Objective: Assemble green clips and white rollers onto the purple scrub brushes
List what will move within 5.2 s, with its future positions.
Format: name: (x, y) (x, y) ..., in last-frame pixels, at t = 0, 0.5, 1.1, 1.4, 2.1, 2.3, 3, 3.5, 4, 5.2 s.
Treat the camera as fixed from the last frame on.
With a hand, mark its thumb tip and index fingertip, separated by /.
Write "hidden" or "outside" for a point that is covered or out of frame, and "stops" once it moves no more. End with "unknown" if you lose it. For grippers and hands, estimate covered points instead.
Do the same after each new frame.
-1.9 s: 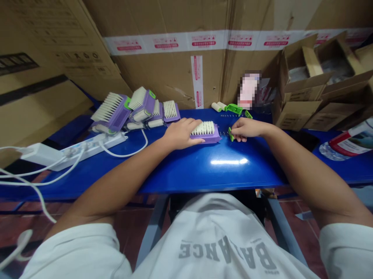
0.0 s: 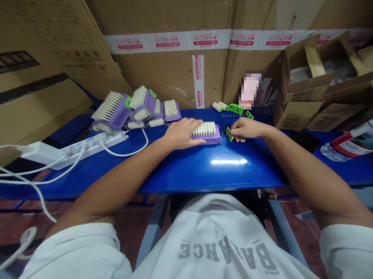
right hand: (232, 136)/(236, 139) (230, 136)/(231, 131) (231, 143)/(224, 130) (229, 142)/(224, 131) (228, 141)/(224, 130) stops

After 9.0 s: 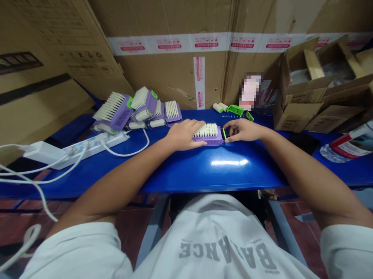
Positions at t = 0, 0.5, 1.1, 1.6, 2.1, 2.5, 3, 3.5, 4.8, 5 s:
right hand: (224, 143)/(221, 132) (224, 143)/(221, 133) (223, 143)/(219, 133) (224, 144)/(220, 133) (219, 133)/(229, 138) (220, 135)/(230, 140) (221, 136)/(229, 140) stops

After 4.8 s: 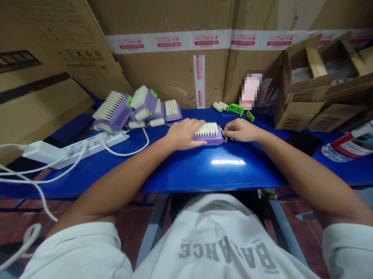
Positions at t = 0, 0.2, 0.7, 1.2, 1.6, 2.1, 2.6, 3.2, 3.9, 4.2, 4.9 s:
right hand: (222, 135)/(227, 139) (222, 135)/(226, 138) (222, 134)/(227, 138) (223, 135)/(227, 138) (221, 134)/(226, 138) (220, 134)/(225, 138) (221, 135)/(224, 138) (222, 136)/(226, 140) (221, 136)/(224, 139) (220, 135)/(222, 136) (223, 122)/(230, 122)

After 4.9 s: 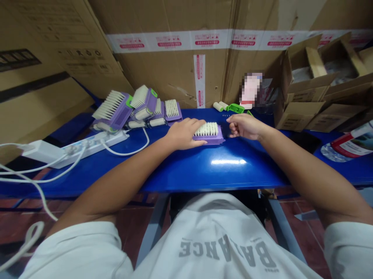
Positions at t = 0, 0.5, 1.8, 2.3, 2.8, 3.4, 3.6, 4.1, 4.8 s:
purple scrub brush with white bristles: (206, 133) (207, 135) (208, 135) (208, 131) (207, 123) (210, 122) (210, 122) (212, 125) (206, 127)
left hand: (205, 142)/(204, 122) (206, 143)/(205, 123) (207, 143)/(206, 123) (205, 143)/(205, 121) (207, 134)/(204, 115) (206, 134)/(207, 114) (207, 135)/(208, 115) (207, 136)/(212, 121) (206, 139)/(201, 117)
right hand: (223, 122)/(230, 122) (228, 102)/(231, 119) (233, 96)/(232, 116) (229, 105)/(227, 119) (239, 97)/(231, 115) (253, 100)/(232, 125) (256, 100)/(230, 124) (254, 103)/(230, 128) (247, 109)/(247, 104)

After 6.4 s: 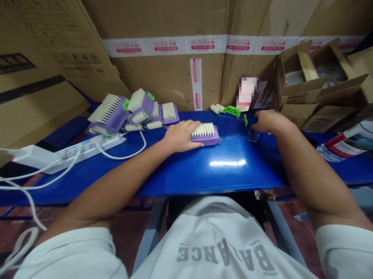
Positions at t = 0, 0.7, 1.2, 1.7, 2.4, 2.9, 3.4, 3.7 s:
clear plastic cover: (254, 133) (240, 135) (241, 134) (241, 132) (239, 129) hidden hidden hidden
right hand: (251, 130)/(254, 122) (242, 130)/(234, 129) (244, 145)/(233, 129) unknown

